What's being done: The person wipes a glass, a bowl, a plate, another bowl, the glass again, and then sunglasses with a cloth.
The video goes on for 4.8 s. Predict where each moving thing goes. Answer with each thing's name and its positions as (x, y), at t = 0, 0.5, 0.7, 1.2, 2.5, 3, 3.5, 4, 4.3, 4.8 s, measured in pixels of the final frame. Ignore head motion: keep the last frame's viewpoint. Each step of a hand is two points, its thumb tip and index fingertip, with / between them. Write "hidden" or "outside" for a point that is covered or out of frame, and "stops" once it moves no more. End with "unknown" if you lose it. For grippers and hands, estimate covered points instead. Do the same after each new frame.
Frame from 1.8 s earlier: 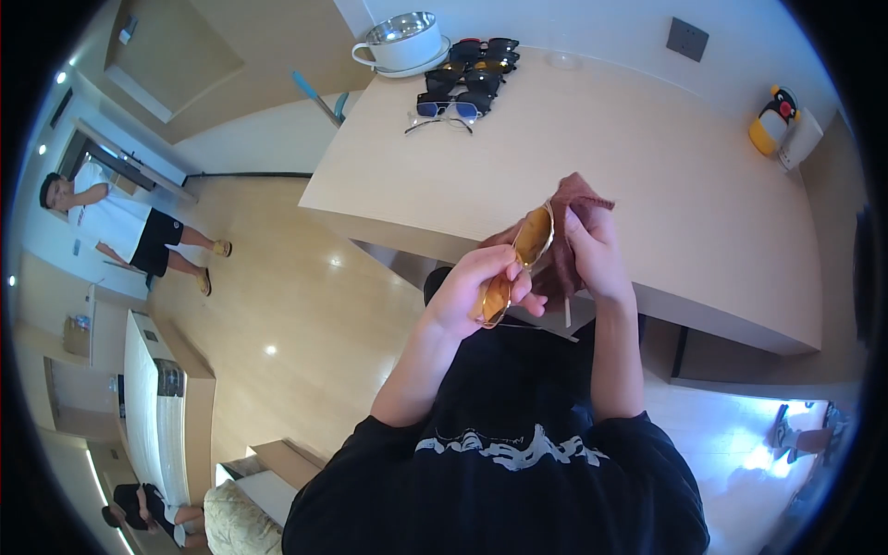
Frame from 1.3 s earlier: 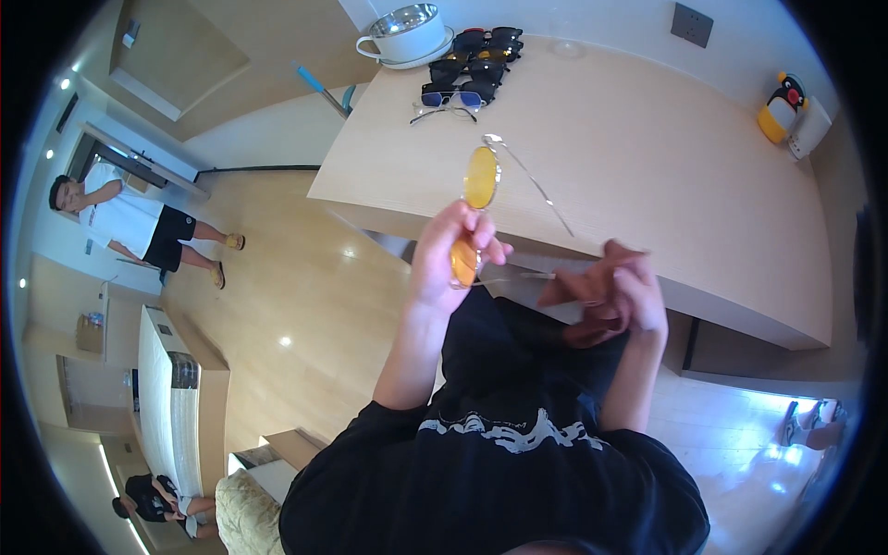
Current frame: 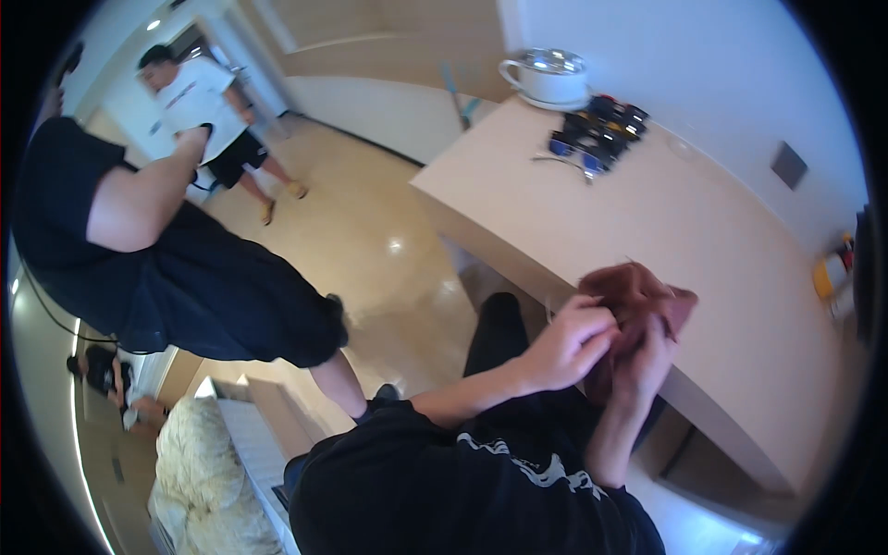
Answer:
yellow-lens sunglasses: (612, 323) (619, 302) (609, 306) (610, 285) (642, 290) (640, 298) (612, 274) (601, 281) (598, 287) (593, 284)
reddish-brown cloth: (633, 308) (631, 306) (632, 305) (617, 324) (620, 340) (634, 340) (606, 358) (602, 333) (558, 353) (583, 330)
left hand: (607, 336)/(607, 339) (609, 324)/(606, 329) (596, 323)/(593, 328) (606, 293)/(623, 295) (624, 296)/(640, 300) (628, 313)/(636, 323) (585, 277)/(615, 285) (580, 277)/(589, 293) (576, 287)/(593, 292) (573, 295)/(582, 305)
right hand: (641, 315)/(653, 295) (627, 307)/(636, 287) (626, 308)/(635, 286) (601, 315)/(610, 298) (611, 328)/(615, 311) (628, 332)/(631, 316) (631, 345)/(626, 325) (605, 321)/(602, 303) (583, 331)/(573, 318) (614, 331)/(599, 307)

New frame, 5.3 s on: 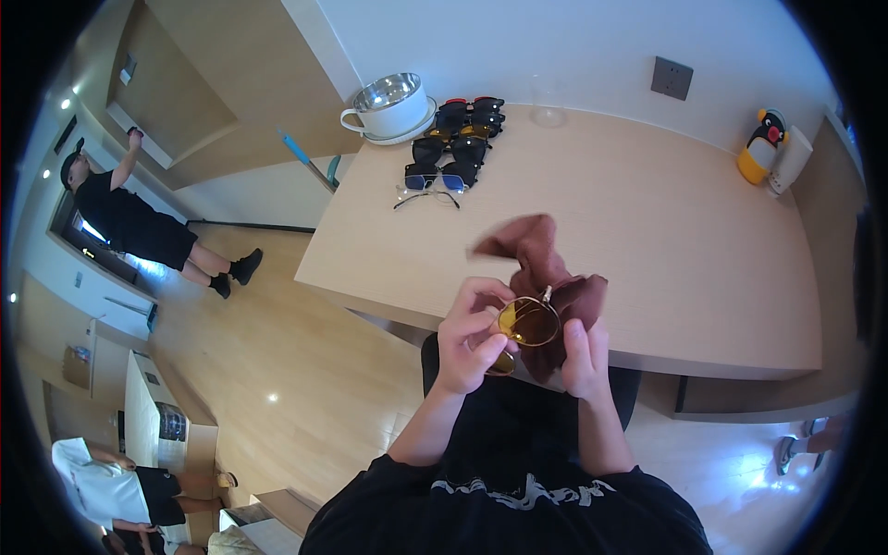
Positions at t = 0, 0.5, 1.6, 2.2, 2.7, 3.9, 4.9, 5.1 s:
yellow-lens sunglasses: (516, 334) (494, 263) (391, 156) (378, 164) stops
reddish-brown cloth: (549, 287) (564, 323) (553, 314) (556, 323) (555, 322) (583, 323) (540, 321) (546, 329)
clear-lens wire-frame glasses: (433, 185) (433, 185) (433, 185) (439, 191) (450, 221) (469, 297) (503, 292) (515, 292)
left hand: (501, 338)/(507, 341) (462, 274)/(477, 279) (384, 153)/(386, 146) (430, 198)/(437, 180) (445, 223)/(449, 215) (459, 297)/(475, 300) (498, 297)/(521, 292) (514, 298)/(539, 282)
right hand: (567, 328)/(557, 285) (582, 320)/(561, 312) (566, 331)/(558, 329) (570, 331)/(561, 323) (575, 337)/(567, 316) (601, 314)/(586, 282) (523, 325)/(521, 299) (526, 317)/(533, 284)

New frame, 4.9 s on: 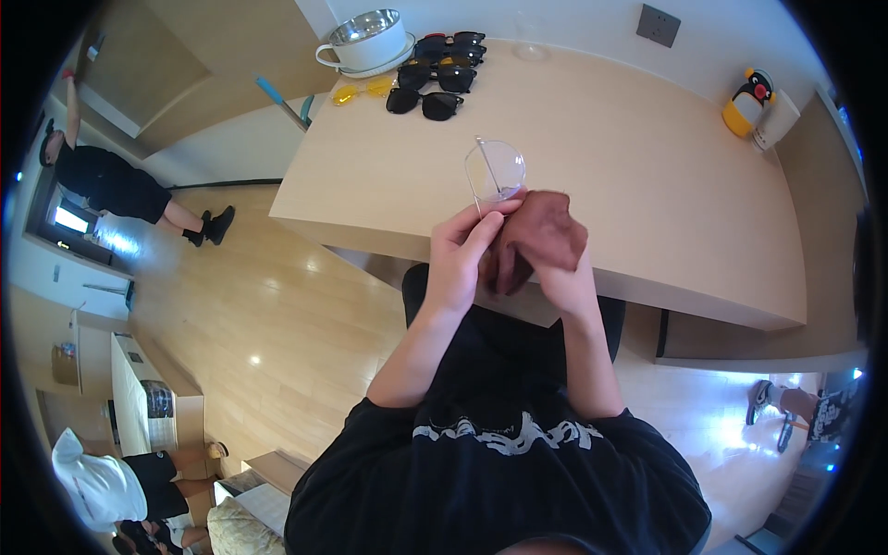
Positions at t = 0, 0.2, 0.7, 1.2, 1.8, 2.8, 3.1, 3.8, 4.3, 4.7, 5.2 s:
reddish-brown cloth: (534, 239) (540, 247) (523, 240) (555, 245) (556, 244) (560, 264) (563, 269) (564, 262) (566, 278) (590, 316) (594, 283)
clear-lens wire-frame glasses: (498, 203) (510, 202) (486, 211) (484, 212) (524, 242) (533, 285) (535, 298) (529, 279) (515, 287) (538, 329) (541, 384)
left hand: (490, 212)/(514, 208) (508, 212)/(533, 198) (477, 227)/(504, 230) (473, 213)/(504, 225) (521, 255)/(533, 266) (536, 290)/(553, 289) (533, 291)/(552, 292) (533, 282)/(540, 289) (531, 293)/(527, 294) (546, 335)/(544, 333) (548, 385)/(547, 378)
right hand: (517, 242)/(514, 216) (519, 235)/(525, 201) (503, 252)/(507, 213) (562, 243)/(560, 222) (538, 258)/(541, 226) (543, 282)/(553, 241) (544, 289)/(553, 255) (548, 279)/(553, 247) (556, 286)/(559, 268) (611, 294)/(597, 284) (638, 242)/(621, 235)

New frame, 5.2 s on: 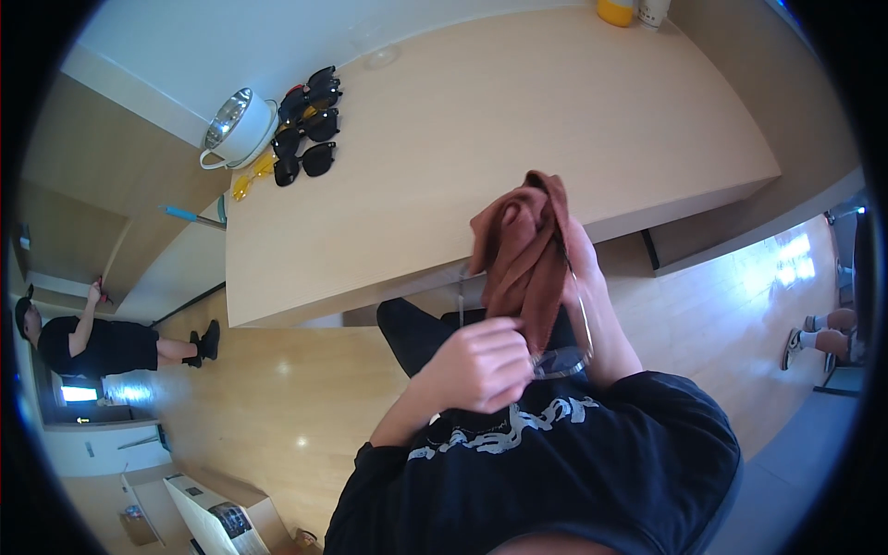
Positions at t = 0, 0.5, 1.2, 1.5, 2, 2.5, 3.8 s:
reddish-brown cloth: (524, 254) (542, 242) (502, 227) (534, 180) (467, 260) (490, 264) (529, 226)
clear-lens wire-frame glasses: (531, 364) (366, 276) (357, 272) (387, 277) (379, 264) (375, 258) (273, 223)
left hand: (522, 372)/(517, 365) (345, 283)/(378, 306) (340, 276)/(357, 301) (359, 274)/(369, 309) (357, 268)/(384, 284) (359, 273)/(390, 286) (267, 225)/(278, 231)
right hand: (553, 191)/(528, 195) (579, 221)/(562, 205) (526, 189)/(521, 190) (554, 162)/(540, 152) (473, 260)/(464, 238) (499, 252)/(486, 242) (531, 216)/(537, 217)

